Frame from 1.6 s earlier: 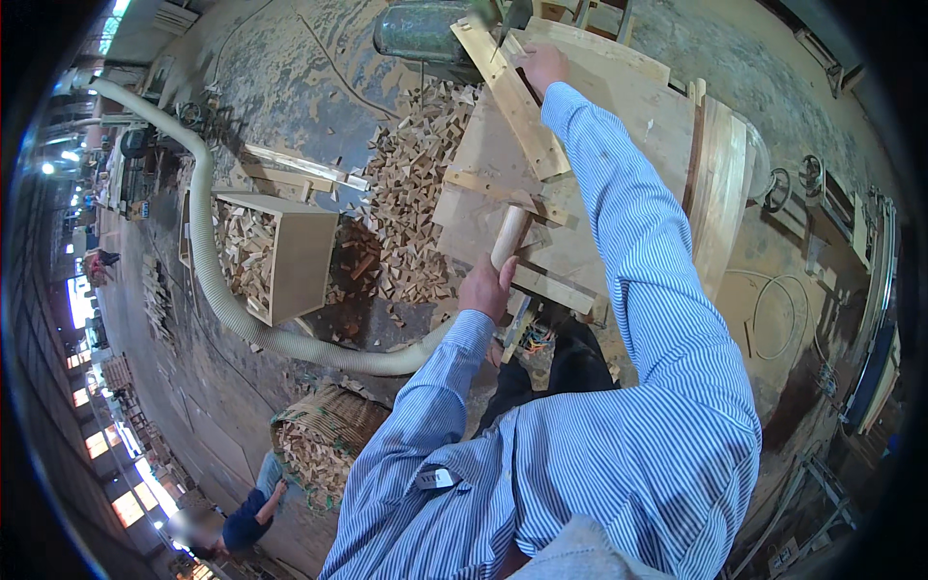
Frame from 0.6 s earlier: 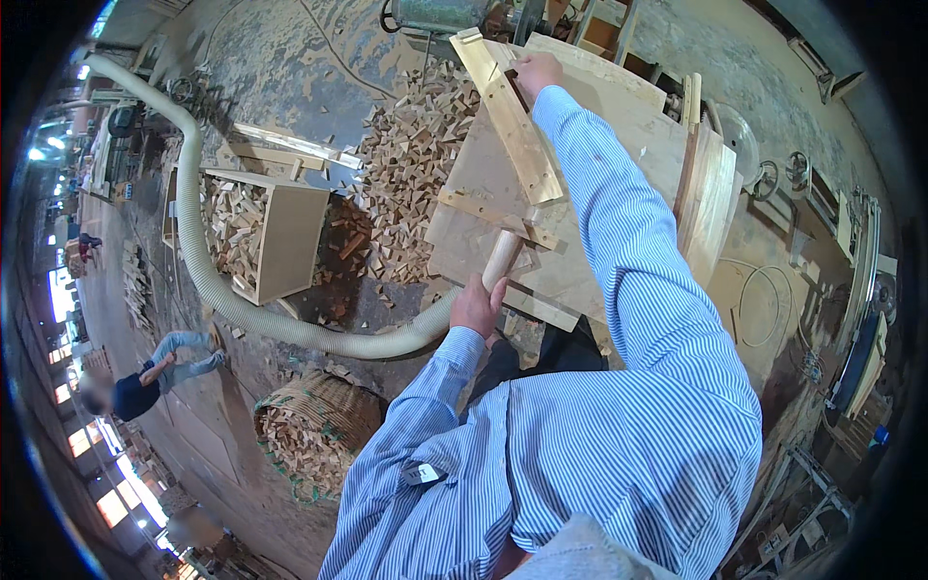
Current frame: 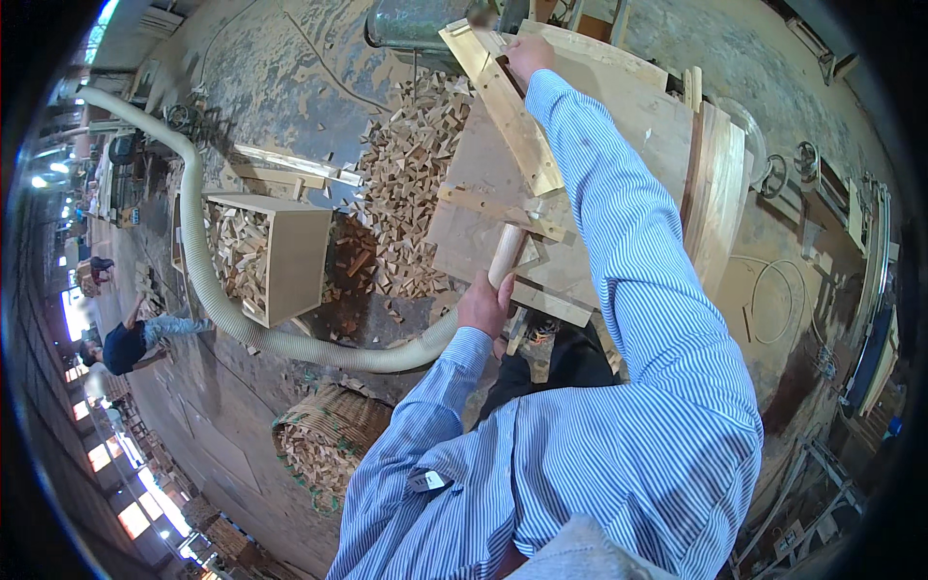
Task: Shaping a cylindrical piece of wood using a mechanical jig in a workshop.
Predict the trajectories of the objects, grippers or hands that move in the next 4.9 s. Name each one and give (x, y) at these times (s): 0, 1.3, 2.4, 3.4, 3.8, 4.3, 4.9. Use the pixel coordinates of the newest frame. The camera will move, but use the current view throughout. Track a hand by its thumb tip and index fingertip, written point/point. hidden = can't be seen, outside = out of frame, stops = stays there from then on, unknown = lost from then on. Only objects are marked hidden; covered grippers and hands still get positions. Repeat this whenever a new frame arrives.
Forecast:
sliding wooden jig board with round handle: (552, 188) (562, 211) (552, 251) (536, 252) (539, 251) (541, 240) (559, 185)
brownish wooden strip: hidden (691, 196) (687, 253) (583, 164) (529, 165) (525, 148) (530, 105)
left hand: (510, 277)/(489, 287) (507, 301)/(488, 302) (485, 334)/(467, 335) (481, 335)/(462, 336) (487, 336)/(466, 338) (493, 327)/(472, 329) (508, 273)/(486, 279)
right hand: (500, 47)/(507, 51) (649, 116)/(643, 106) (679, 304)/(706, 293) (589, 230)/(603, 218) (525, 178)/(538, 168) (518, 154)/(524, 142) (532, 104)/(533, 101)

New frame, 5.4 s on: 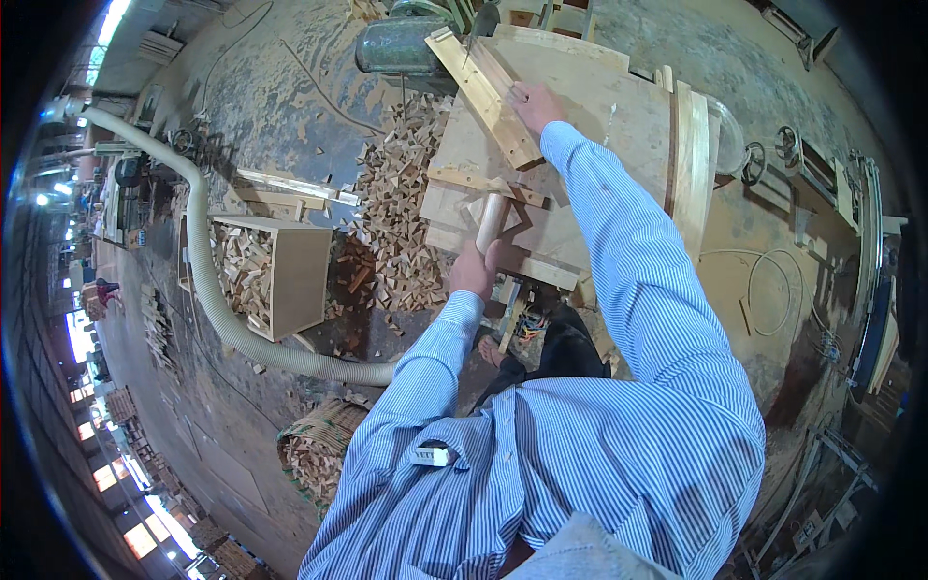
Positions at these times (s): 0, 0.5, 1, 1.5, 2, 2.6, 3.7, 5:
sliding wooden jig board with round handle: (538, 158) (535, 196) (526, 214) (539, 174) (542, 161) (533, 204) (541, 159) (537, 184)
brownish wooden strip: (510, 96) (521, 139) (504, 139) (513, 105) (523, 98) (510, 130) (509, 90) (503, 105)
left hand: (497, 243)/(477, 253) (489, 282)/(471, 289) (488, 299)/(470, 305) (497, 258)/(477, 267) (498, 244)/(478, 256) (490, 290)/(472, 297) (498, 242)/(479, 254) (495, 271)/(476, 278)
right hand: (510, 97)/(514, 90) (526, 146)/(534, 138) (503, 139)/(508, 129) (510, 103)/(516, 96) (522, 104)/(526, 95) (514, 136)/(518, 130) (512, 94)/(517, 86) (507, 106)/(514, 99)

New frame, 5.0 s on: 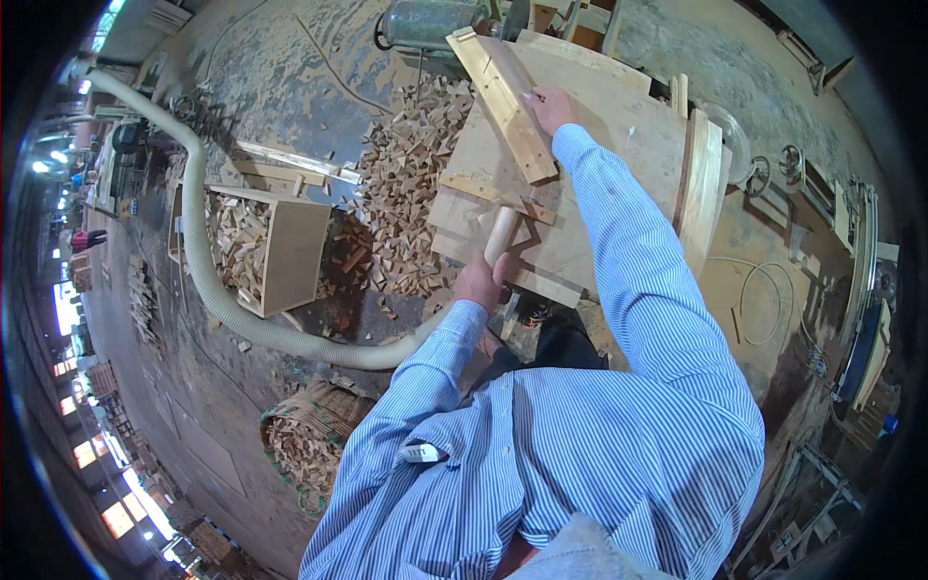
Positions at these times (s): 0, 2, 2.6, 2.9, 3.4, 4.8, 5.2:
sliding wooden jig board with round handle: (551, 174) (550, 157) (545, 167) (541, 190) (540, 202) (552, 167) (548, 193)
brownish wooden strip: (522, 94) (526, 79) (531, 90) (523, 110) (515, 98) (537, 82) (523, 107)
left hand: (504, 257)/(483, 263) (509, 237)/(486, 246) (505, 247)/(487, 254) (501, 269)/(485, 273) (498, 283)/(481, 285) (504, 251)/(483, 259) (502, 278)/(481, 283)
right hand: (526, 96)/(532, 90) (525, 73)/(527, 71) (525, 97)/(537, 90) (531, 122)/(539, 113) (517, 104)/(523, 99) (532, 87)/(543, 84) (527, 113)/(531, 110)

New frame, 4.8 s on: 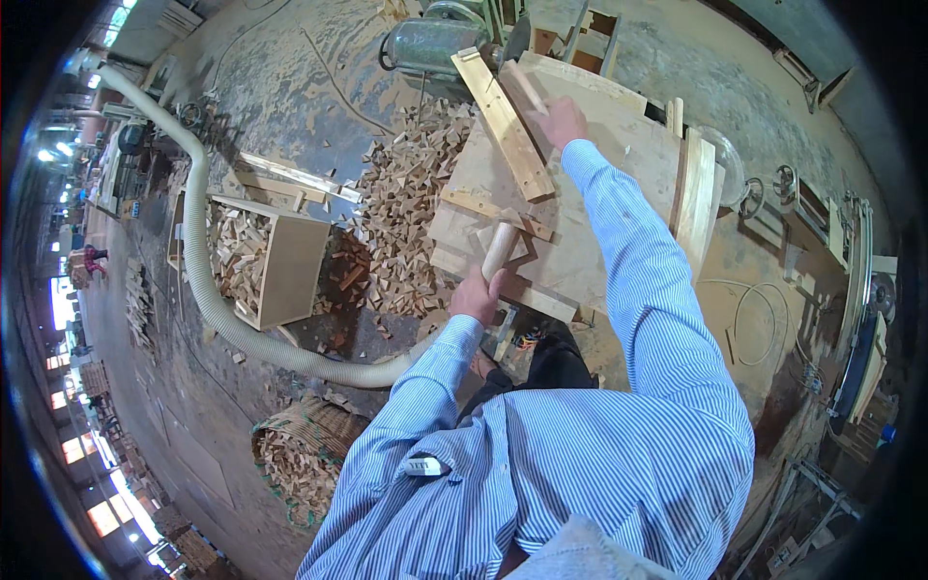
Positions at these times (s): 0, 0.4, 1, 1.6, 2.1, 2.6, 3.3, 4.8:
sliding wooden jig board with round handle: (550, 191) (545, 217) (542, 200) (561, 176) (540, 214) (541, 211) (554, 177) (553, 177)
brownish wooden strip: (538, 107) (523, 131) (516, 108) (549, 92) (517, 123) (507, 109) (531, 90) (520, 79)
left hand: (501, 272)/(480, 280) (497, 299)/(477, 304) (500, 280)/(479, 288) (512, 252)/(490, 261) (495, 295)/(474, 301) (496, 292)/(475, 298) (507, 254)/(484, 262) (511, 256)/(488, 268)
right hand: (533, 112)/(544, 109) (527, 138)/(531, 135) (517, 111)/(521, 108) (546, 93)/(551, 93) (519, 123)/(525, 120) (511, 109)/(513, 108) (528, 88)/(534, 87) (517, 74)/(523, 78)

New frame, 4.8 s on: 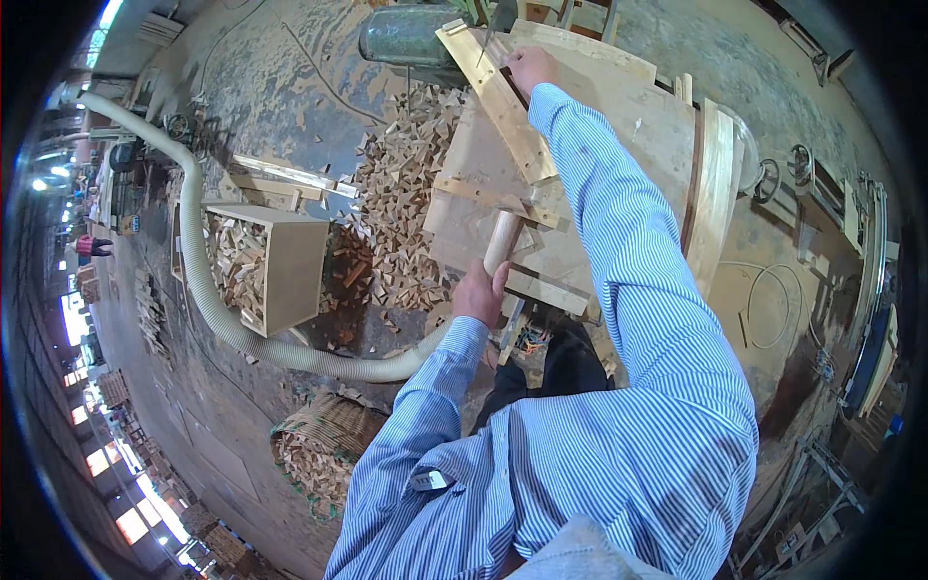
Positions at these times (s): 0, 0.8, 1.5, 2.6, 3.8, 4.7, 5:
sliding wooden jig board with round handle: (550, 174) (537, 215) (529, 242) (542, 177) (544, 227) (537, 255) (537, 264)
brownish wooden strip: (506, 64) (504, 100) (494, 119) (494, 50) hidden hidden hidden
left hand: (507, 265)/(485, 276) (492, 304)/(472, 310) (487, 331)/(467, 336) (505, 270)/(484, 281) (495, 323)/(480, 322) (488, 336)/(472, 331) (469, 336)/(449, 332)
right hand: (502, 58)/(510, 62) (502, 96)/(518, 90) (503, 119)/(511, 110) (497, 47)/(501, 52) (610, 119)/(606, 109) (598, 344)/(619, 323) (563, 352)/(576, 329)

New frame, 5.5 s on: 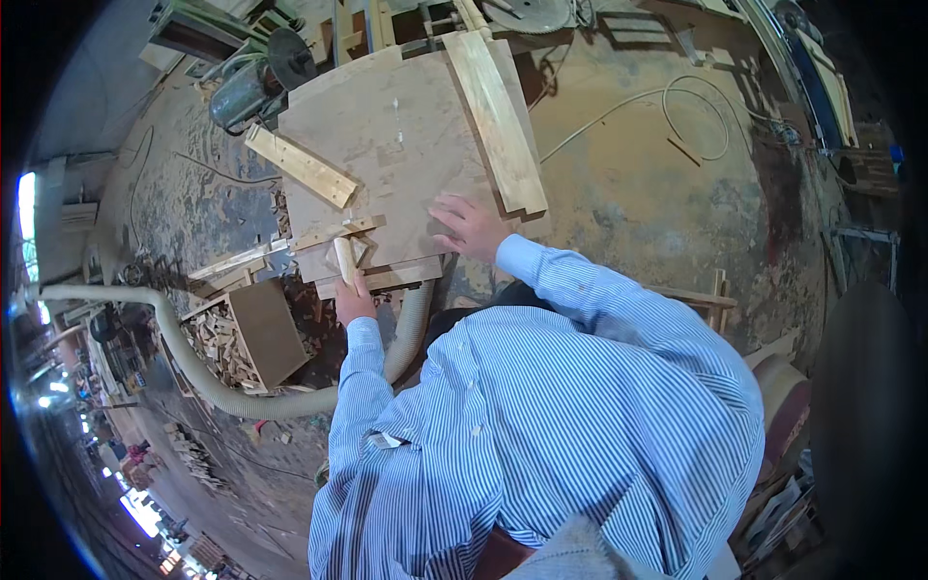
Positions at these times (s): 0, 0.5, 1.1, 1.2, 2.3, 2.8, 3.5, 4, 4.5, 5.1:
pale wooden strip: (486, 119) (470, 109) (420, 131) (419, 131) (412, 108) (419, 106) (417, 107) (340, 138) (337, 145) (337, 126)
left hand: (360, 270)/(348, 281) (356, 272)/(346, 284) (358, 280)/(343, 288) (364, 292)/(342, 296) (467, 416)/(474, 415) (401, 388)/(407, 390) (372, 299)/(376, 301) (369, 306)/(377, 311) (376, 281)/(374, 294) (373, 261)/(366, 273)
right hand: (443, 240)/(435, 211) (477, 199)/(490, 159) (461, 203)/(460, 171) (457, 197)/(455, 168) (440, 153)/(445, 125) (445, 151)/(451, 124) (445, 155)/(455, 128) (373, 171)/(375, 149) (344, 155)/(350, 146) (342, 133)/(349, 127)

